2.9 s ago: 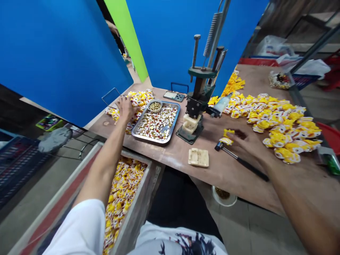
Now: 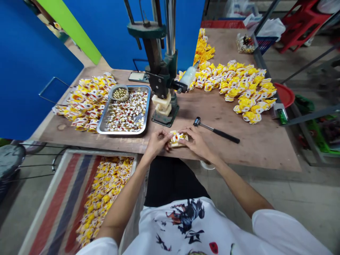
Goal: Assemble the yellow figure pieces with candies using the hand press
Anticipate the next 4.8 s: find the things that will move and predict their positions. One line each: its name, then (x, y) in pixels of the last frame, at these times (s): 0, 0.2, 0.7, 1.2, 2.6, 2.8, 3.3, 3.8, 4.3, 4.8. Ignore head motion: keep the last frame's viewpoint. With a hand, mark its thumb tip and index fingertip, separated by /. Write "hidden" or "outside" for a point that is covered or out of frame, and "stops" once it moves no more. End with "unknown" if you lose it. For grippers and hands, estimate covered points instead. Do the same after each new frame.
small black-handled hammer: (216, 131) (216, 131) (216, 131) (216, 131) (216, 131) (212, 133) (204, 136) (214, 131) stops
yellow and white toy figure: (178, 137) (178, 139) (178, 140) (178, 140) (178, 138) (178, 139) (178, 139) (179, 136) (75, 114) (81, 115)
yellow and white toy figure: hidden hidden hidden hidden hidden hidden hidden (233, 96) (214, 111) (190, 117)
left hand: (178, 135)/(170, 138) (161, 125)/(158, 128) (136, 115)/(137, 118) (143, 113)/(141, 114) (172, 133)/(170, 132) (173, 134)/(169, 133) (173, 133)/(168, 134) (181, 143)/(177, 132) (91, 112)/(74, 110) (99, 109)/(82, 104)
right hand: (179, 141)/(178, 134) (185, 138)/(183, 129) (173, 143)/(172, 137) (177, 129)/(174, 124) (194, 121)/(195, 118) (207, 129)/(210, 129) (202, 133)/(194, 125) (226, 99)/(232, 95) (212, 108)/(215, 105) (192, 117)/(192, 108)

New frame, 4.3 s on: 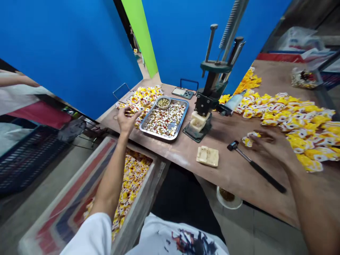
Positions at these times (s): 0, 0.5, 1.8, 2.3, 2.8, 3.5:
hand press lever with white wrap: (235, 102) (235, 102) (235, 102) (218, 122) (235, 104) (235, 104)
yellow and white toy figure: (251, 139) (226, 138) (196, 125) (197, 131) (198, 137) (209, 155)
left hand: (141, 112)/(132, 108) (150, 112)/(140, 105) (199, 130)/(195, 125) unknown
right hand: (250, 136)/(254, 133) (230, 139)/(230, 130) (257, 82)/(240, 97) (188, 129)/(194, 146) (246, 97)/(245, 93) (208, 159)/(209, 151)

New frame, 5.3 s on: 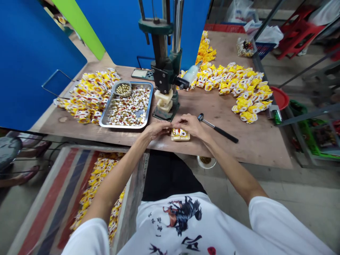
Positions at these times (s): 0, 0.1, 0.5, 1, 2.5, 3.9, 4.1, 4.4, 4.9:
small black-handled hammer: (217, 128) (217, 128) (214, 126) (210, 121) hidden (212, 119) stops
hand press lever with white wrap: (190, 75) (190, 75) (190, 75) (190, 75) (190, 75) (175, 96) (181, 88) (190, 75) (190, 75)
yellow and white toy figure: hidden hidden hidden hidden (193, 116) hidden (158, 105) (163, 119) (179, 131)
left hand: (174, 127)/(170, 127) (174, 127)/(171, 126) (174, 126)/(172, 126) (175, 126)/(171, 127) (81, 116)/(76, 116) unknown
right hand: (173, 125)/(174, 126) (188, 117)/(187, 118) (206, 127)/(206, 126) (207, 127)/(203, 119) (195, 116)/(196, 109) (150, 143)/(156, 129) unknown

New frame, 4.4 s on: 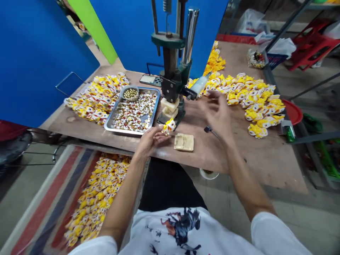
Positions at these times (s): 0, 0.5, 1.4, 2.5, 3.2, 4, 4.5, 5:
small black-handled hammer: (218, 137) (218, 137) (218, 137) (218, 137) (218, 132) (221, 144) stops
yellow and white toy figure: (168, 127) (183, 141) (183, 141) (184, 141) (184, 141) (175, 130) (79, 124) (79, 122)
yellow and white toy figure: hidden hidden hidden hidden hidden (233, 99) (224, 109) (213, 119)
left hand: (164, 124)/(162, 128) (185, 137)/(176, 141) (152, 117)/(147, 117) (180, 135)/(174, 135) (180, 134)/(175, 137) (173, 135)/(169, 124) (83, 123)/(69, 125) (86, 123)/(76, 126)
right hand: (199, 100)/(202, 92) (182, 143)/(182, 136) (194, 132)/(191, 129) (183, 132)/(182, 132) (213, 134)/(210, 124) (226, 103)/(234, 98) unknown

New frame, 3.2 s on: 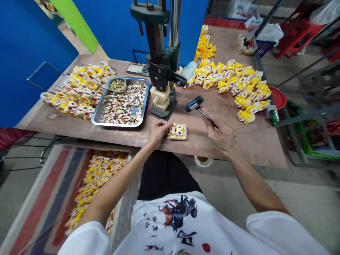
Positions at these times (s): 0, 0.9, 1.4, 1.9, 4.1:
small black-handled hammer: (207, 116) (214, 131) stops
yellow and white toy figure: (177, 130) (167, 119) (62, 120) stops
yellow and white toy figure: hidden (224, 88) (215, 97) (204, 108) (155, 104)
left hand: (173, 124)/(168, 128) (165, 125)/(161, 115) (66, 119)/(50, 121) (70, 119)/(59, 123) (162, 106)/(152, 102)
right hand: (204, 121)/(201, 112) (217, 92)/(224, 86) unknown

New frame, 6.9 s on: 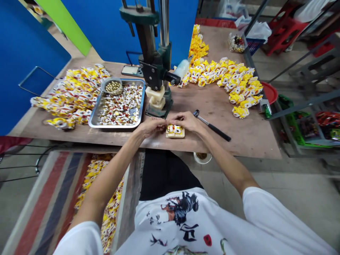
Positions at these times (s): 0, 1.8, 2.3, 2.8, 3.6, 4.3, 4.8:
hand press lever with white wrap: (182, 70) (182, 70) (182, 70) (182, 70) (182, 70) (183, 55) (150, 48)
yellow and white toy figure: (175, 130) (97, 111) (47, 106) (50, 101) hidden hidden hidden
yellow and white toy figure: hidden hidden (203, 112) (170, 113) (153, 103) (153, 105) (150, 105)
left hand: (170, 123)/(166, 124) (103, 116)/(89, 110) (64, 104)/(49, 104) (60, 99)/(49, 98) (157, 109)/(151, 102) (158, 109)/(148, 101) (158, 104)/(150, 101)

